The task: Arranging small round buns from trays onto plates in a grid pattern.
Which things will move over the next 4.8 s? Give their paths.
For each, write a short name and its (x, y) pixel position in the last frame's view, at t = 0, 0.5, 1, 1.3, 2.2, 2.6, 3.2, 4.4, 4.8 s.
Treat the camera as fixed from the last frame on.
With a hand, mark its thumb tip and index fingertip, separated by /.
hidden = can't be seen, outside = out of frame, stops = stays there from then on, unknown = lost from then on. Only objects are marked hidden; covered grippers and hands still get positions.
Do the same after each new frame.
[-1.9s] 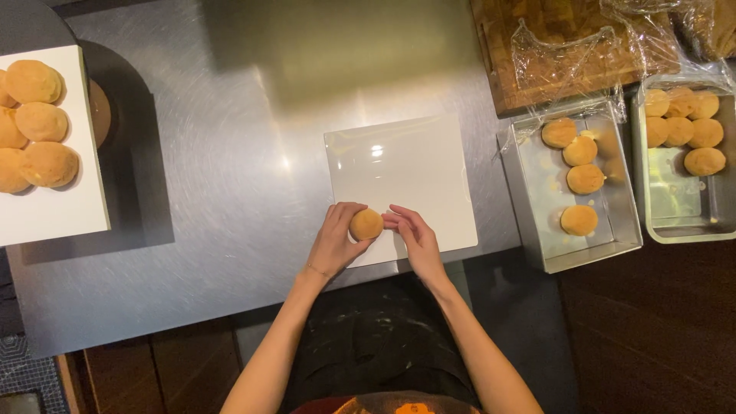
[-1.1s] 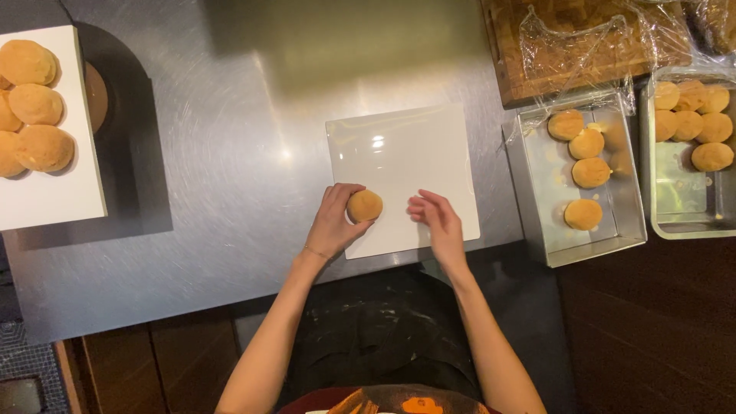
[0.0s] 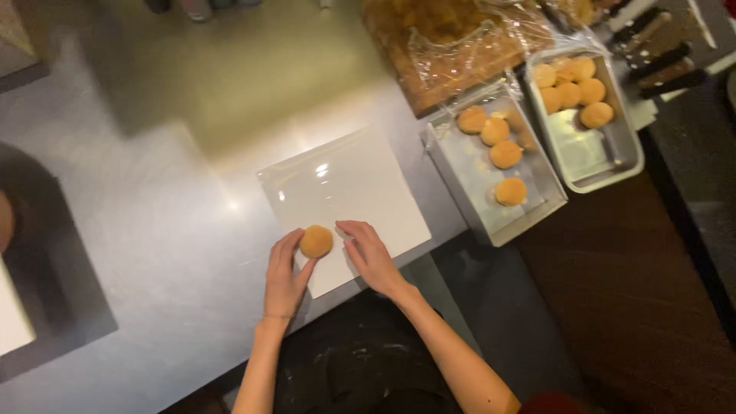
small round golden bun: (511, 192) (510, 191) (515, 192) (437, 206) (343, 229) stops
left hand: (319, 262)/(303, 232) (327, 249)/(314, 229) (340, 261)/(326, 247) (345, 256)/(317, 230) (326, 257)/(308, 229) (327, 258)/(305, 227) (372, 262)/(357, 228) (372, 249)/(355, 232) (329, 261)/(312, 249)
right hand: (349, 243)/(341, 225) (518, 202)/(516, 176) (519, 197)/(515, 182) (435, 223)/(435, 190) (351, 247)/(341, 216) (349, 246)/(335, 214) (388, 239)/(388, 203) (459, 133)/(481, 111) (613, 99)/(632, 87)

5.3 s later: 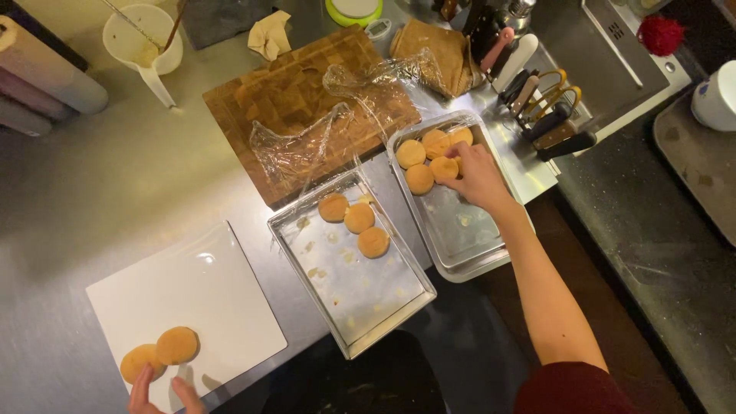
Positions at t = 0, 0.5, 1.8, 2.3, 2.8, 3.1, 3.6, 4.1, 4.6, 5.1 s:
small round golden bun: (177, 345) (177, 345) (164, 353) (154, 361) (166, 352) (169, 350) (175, 346) stops
small round golden bun: (482, 185) (482, 184) (220, 303) (197, 335) (204, 330) (208, 326) (210, 325) (201, 333) (216, 325) (214, 327)
left hand: (173, 377)/(146, 372) (166, 362)/(136, 366) (175, 362)/(141, 342) (152, 393)/(120, 352) (142, 384)/(119, 357) (143, 387)/(119, 356) (177, 366)/(155, 335) (176, 365)/(155, 337) (178, 372)/(152, 336) (223, 364)/(203, 331)
right hand: (442, 181)/(451, 154) (487, 195)/(501, 169) (216, 336)/(179, 315) (179, 376)/(148, 333) (177, 370)/(151, 340) (175, 369)/(147, 342) (209, 345)/(199, 310) (210, 355)/(175, 334) (231, 349)/(217, 321) (326, 309)/(324, 290)

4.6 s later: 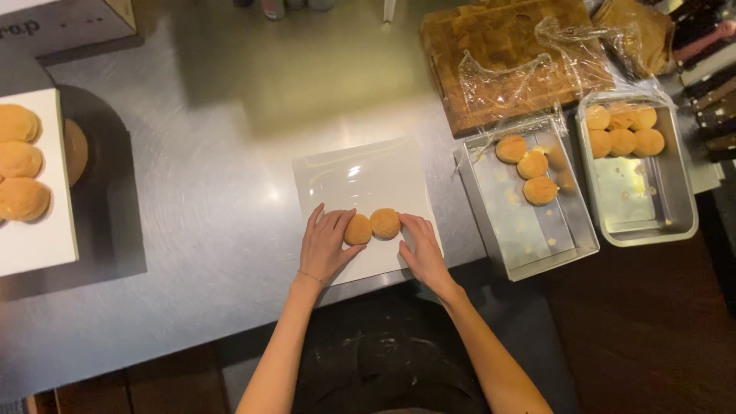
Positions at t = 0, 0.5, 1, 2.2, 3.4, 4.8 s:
small round golden bun: (511, 148) (511, 148) (511, 148) (511, 148) (511, 148) (494, 205)
small round golden bun: (647, 143) (647, 143) (653, 139) (635, 146) (640, 190) (640, 190)
left hand: (363, 248)/(354, 210) (404, 251)/(400, 217) (592, 148)/(594, 138) (476, 135)/(471, 124) (370, 238)/(357, 229) (328, 256)/(312, 248)
right hand: (402, 244)/(399, 216) (527, 223)/(530, 205) (682, 126)/(688, 116) (628, 163)/(654, 133) (522, 166)/(536, 150) (480, 211)/(510, 186)

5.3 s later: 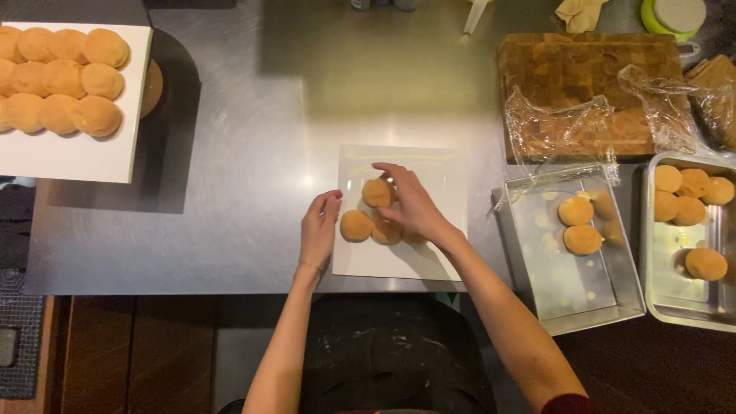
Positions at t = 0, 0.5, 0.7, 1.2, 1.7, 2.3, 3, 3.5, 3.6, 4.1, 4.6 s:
small round golden bun: (377, 192) (355, 193) (358, 195) stops
small round golden bun: (582, 239) (582, 239) (582, 239) (582, 239) (578, 238) (557, 259) (407, 190) (385, 198) stops
left hand: (334, 198)/(339, 193) (333, 194)/(341, 193) (335, 195)/(343, 191) (329, 201)/(328, 187) (332, 212)/(325, 200) (332, 216)/(326, 205) (347, 200)/(340, 189) (347, 204)/(340, 189) (347, 203)/(340, 189) (346, 210)/(337, 191) (358, 217)/(348, 205)
right hand: (377, 211)/(376, 165) (380, 196)/(368, 175) (383, 196)/(373, 177) (557, 242)/(564, 230) (563, 239)/(596, 233) (540, 267)/(584, 244) (400, 204)/(406, 175) (394, 206)/(380, 173) (399, 198)/(387, 168) (455, 197)/(454, 177) (557, 206)/(603, 206)

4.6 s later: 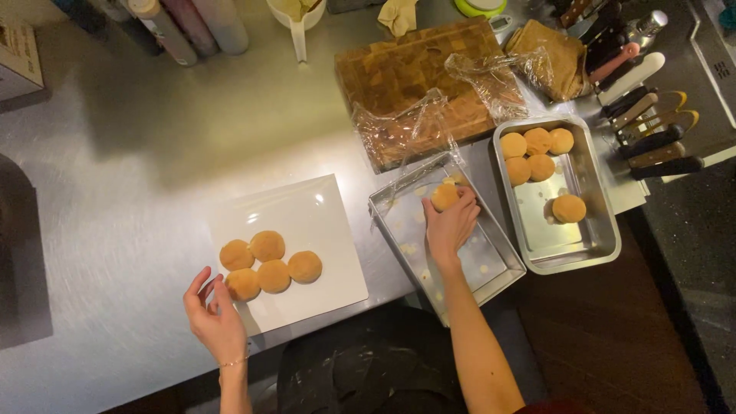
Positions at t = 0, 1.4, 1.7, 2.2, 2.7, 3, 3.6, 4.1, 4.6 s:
small round golden bun: (445, 197) (314, 212) (251, 209) (259, 214) stops
left hand: (222, 282)/(210, 273) (189, 282)/(190, 271) (207, 232)/(207, 224) (230, 216)/(231, 212) (242, 198)/(244, 194) (228, 209)/(229, 210) (220, 211)/(228, 209) (246, 212)/(242, 205) (412, 283)/(414, 237)
right hand: (424, 200)/(459, 189) (305, 231)/(304, 198) (236, 225)/(242, 194) (273, 206)/(274, 198) (271, 210)/(275, 212) (281, 206)/(280, 205) (282, 214)/(280, 208) (308, 218)/(303, 207) (480, 253)/(491, 237)

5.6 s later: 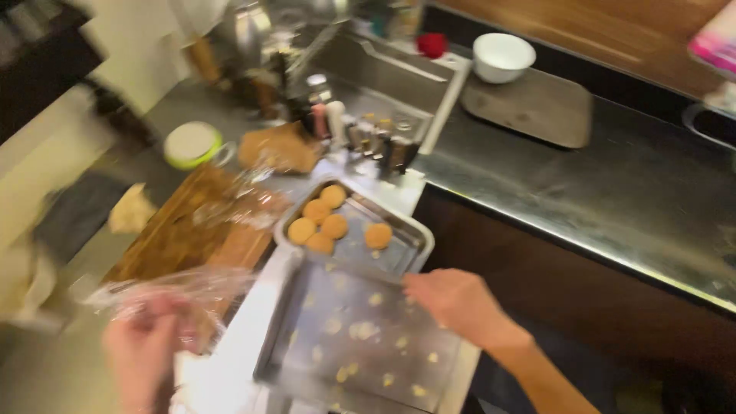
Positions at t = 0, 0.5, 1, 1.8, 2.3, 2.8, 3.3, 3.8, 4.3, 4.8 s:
small round golden bun: (332, 195) (332, 195) (332, 195) (332, 195) (332, 195) (332, 195) (332, 195) (338, 193) (347, 187) outside
square-cornered metal baking pan: (366, 343) (559, 142) (559, 117) (559, 117) (559, 117) (559, 117) (559, 117) hidden hidden hidden
sheet of clear plastic wrap: (173, 299) (334, 278) (515, 194) outside hidden hidden hidden hidden hidden hidden
left hand: (175, 317)/(175, 304) (345, 270)/(335, 277) (516, 198)/(510, 186) outside (719, 278)/(699, 273) (558, 347)/(541, 331) (388, 402)/(379, 393) (331, 388)/(322, 388) outside outside
right hand: (416, 298)/(410, 283) (591, 164)/(599, 166) (601, 138)/(584, 147) outside outside (607, 283)/(582, 257) (380, 195)/(362, 174) (353, 191)/(325, 188) (359, 189)/(337, 178) outside

